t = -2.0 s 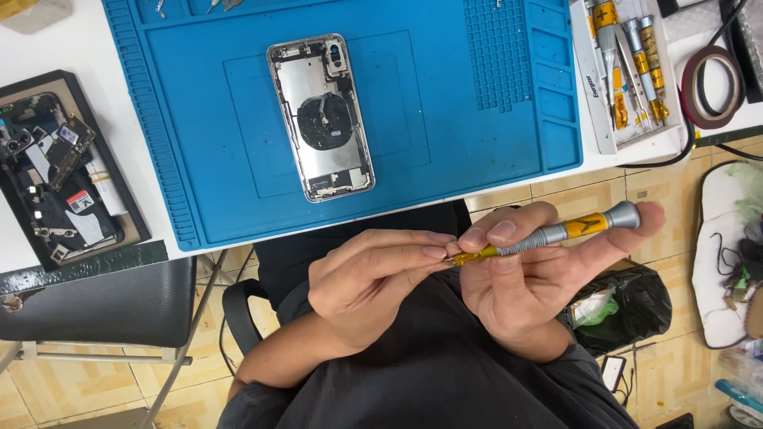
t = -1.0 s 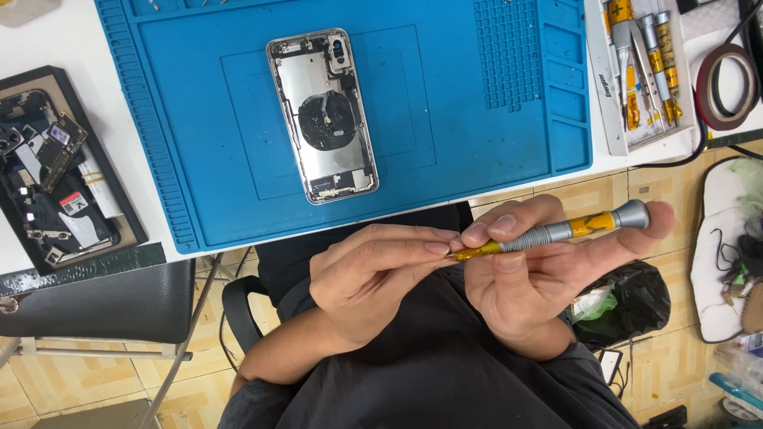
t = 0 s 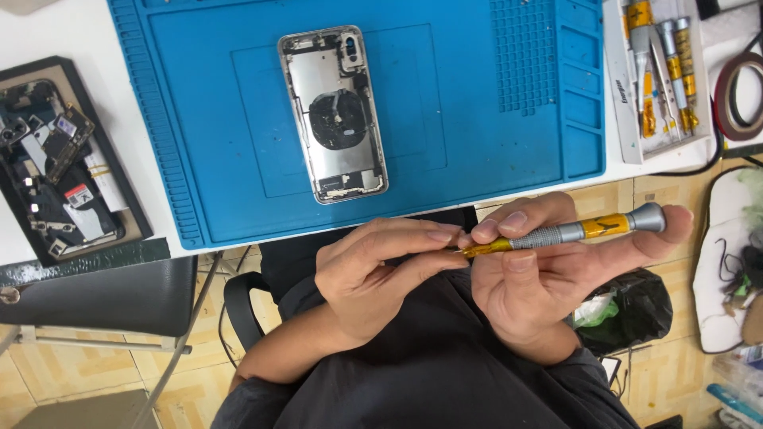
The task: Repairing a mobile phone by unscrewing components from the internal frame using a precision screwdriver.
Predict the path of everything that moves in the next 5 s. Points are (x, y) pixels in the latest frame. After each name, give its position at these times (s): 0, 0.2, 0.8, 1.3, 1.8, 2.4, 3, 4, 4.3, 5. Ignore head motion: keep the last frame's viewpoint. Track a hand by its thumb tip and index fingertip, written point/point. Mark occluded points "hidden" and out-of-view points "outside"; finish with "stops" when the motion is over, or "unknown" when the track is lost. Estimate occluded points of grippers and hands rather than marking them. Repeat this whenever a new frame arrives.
silver precision screwdriver with yellow tape: (563, 234) (494, 204) (329, 146) (326, 148) (340, 186) (340, 180) (364, 205) (630, 241) (571, 276) (554, 289)
left hand: (465, 267)/(444, 236) (351, 220)/(335, 221) (328, 182)/(320, 174) (327, 179)/(321, 174) (321, 183)/(318, 173) (326, 185)/(320, 176) (368, 208)/(347, 205) (480, 311)/(453, 266) (465, 324)/(447, 298) (440, 307)/(422, 290)
right hand: (522, 249)/(665, 221) (470, 215)/(571, 188) (331, 166)/(332, 129) (329, 168)/(325, 141) (343, 189)/(337, 199) (347, 190)/(342, 191) (355, 231)/(359, 193) (563, 240)/(750, 222) (510, 285)/(686, 271) (489, 286)/(676, 299)

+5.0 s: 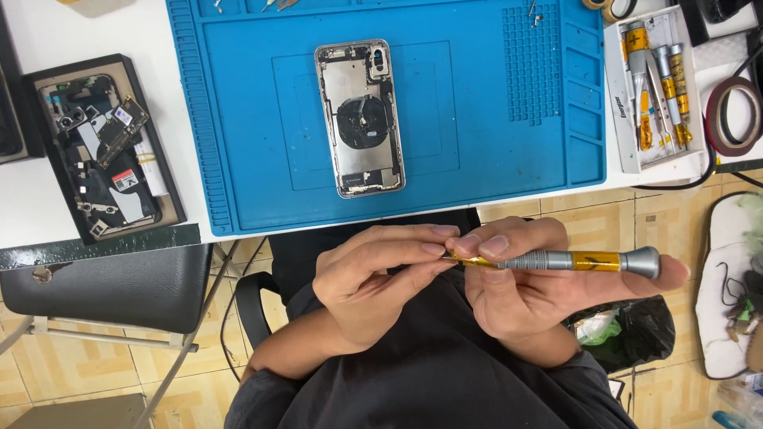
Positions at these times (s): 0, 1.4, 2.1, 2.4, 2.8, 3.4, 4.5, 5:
silver precision screwdriver with yellow tape: (554, 260) (556, 258) (361, 158) (344, 154) (332, 156) (346, 177) (360, 190) (639, 149)
left hand: (451, 268)/(436, 251) (452, 267)/(437, 248) (348, 207)/(339, 194) (333, 196)/(340, 185) stops
right hand: (495, 260)/(663, 263) (488, 258)/(505, 248) (352, 175)/(368, 140) (341, 171)/(346, 139) (337, 172)/(329, 141) (351, 188)/(338, 182) (348, 210)/(352, 186) (570, 149)/(709, 144)

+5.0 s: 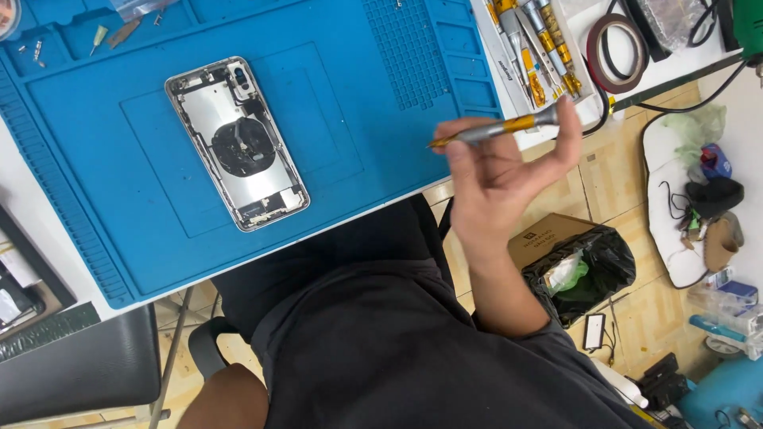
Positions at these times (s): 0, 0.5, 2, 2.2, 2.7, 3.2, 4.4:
silver precision screwdriver with yellow tape: (496, 129) (462, 124) (379, 231) (380, 227) (391, 232) (245, 242) (163, 239)
right hand: (443, 139)/(547, 114) (432, 139)/(505, 94) (338, 263)/(453, 170) (341, 264)/(454, 170) (345, 256)/(470, 185) (252, 243)/(240, 239) (189, 244)/(131, 246)

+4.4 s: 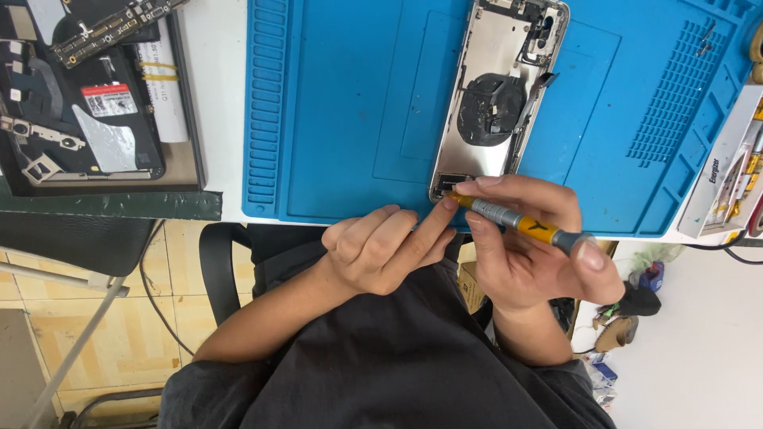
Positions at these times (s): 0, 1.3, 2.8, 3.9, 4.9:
silver precision screwdriver with yellow tape: (515, 220) (517, 203) (647, 275) (649, 292) (639, 284)
left hand: (451, 234)/(449, 204) (439, 219)/(451, 201) (547, 341)/(538, 332) (538, 327)/(528, 312) (502, 291)/(481, 275)
right hand: (475, 216)/(575, 250) (483, 199)/(586, 220) (592, 303)/outside (573, 293)/outside (570, 279)/outside

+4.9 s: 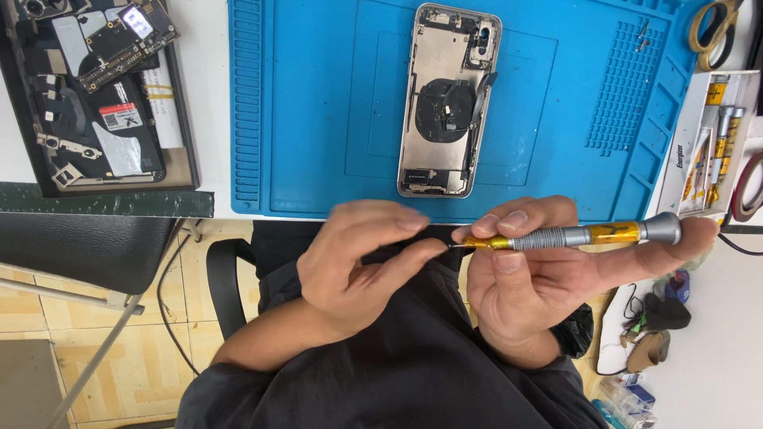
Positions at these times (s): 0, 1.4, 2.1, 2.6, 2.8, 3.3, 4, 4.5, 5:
silver precision screwdriver with yellow tape: (569, 237) (495, 165) (507, 183) (511, 191) (512, 191) (471, 189) (452, 181) (447, 185) (451, 195)
left hand: (445, 250)/(417, 230) (421, 203)/(404, 187) (421, 210)/(412, 205) (416, 208)/(412, 202) (420, 210)/(414, 201) (421, 211)/(416, 189) (414, 202)/(408, 180) (412, 204)/(409, 179) (404, 199)/(409, 181)
right hand: (508, 239)/(685, 230) (472, 185)/(567, 119) (472, 200)/(596, 151) (476, 206)/(608, 164) (478, 205)/(610, 166) (445, 189)/(516, 193) (428, 180)/(481, 188) (427, 180)/(470, 191) (430, 189)/(457, 177)

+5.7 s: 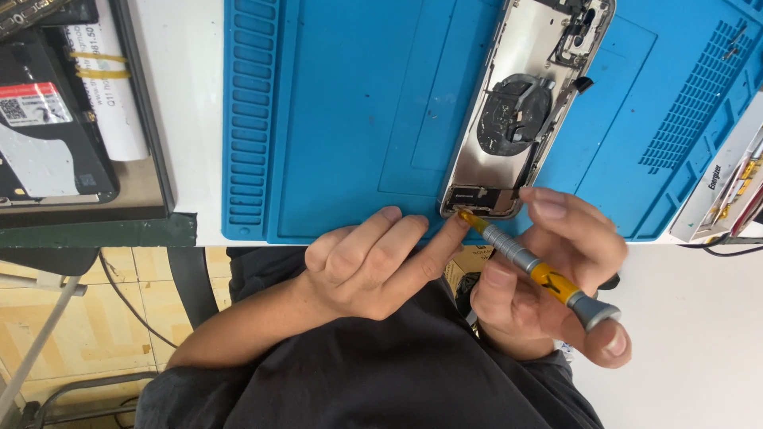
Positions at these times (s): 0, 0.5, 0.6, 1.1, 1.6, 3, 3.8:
silver precision screwdriver with yellow tape: (532, 266) (563, 273) (588, 289) (567, 296) (757, 297) (733, 378) (716, 367)
left hand: (452, 246)/(463, 222) (478, 259)/(480, 231) (498, 263)/(492, 236) (498, 266)/(492, 264) (521, 294)/(539, 273) outside outside
right hand: (504, 263)/(602, 330) (518, 255)/(626, 340) (522, 263)/(640, 350) (526, 268)/(602, 356) (699, 277)/outside (718, 419)/outside (691, 396)/outside

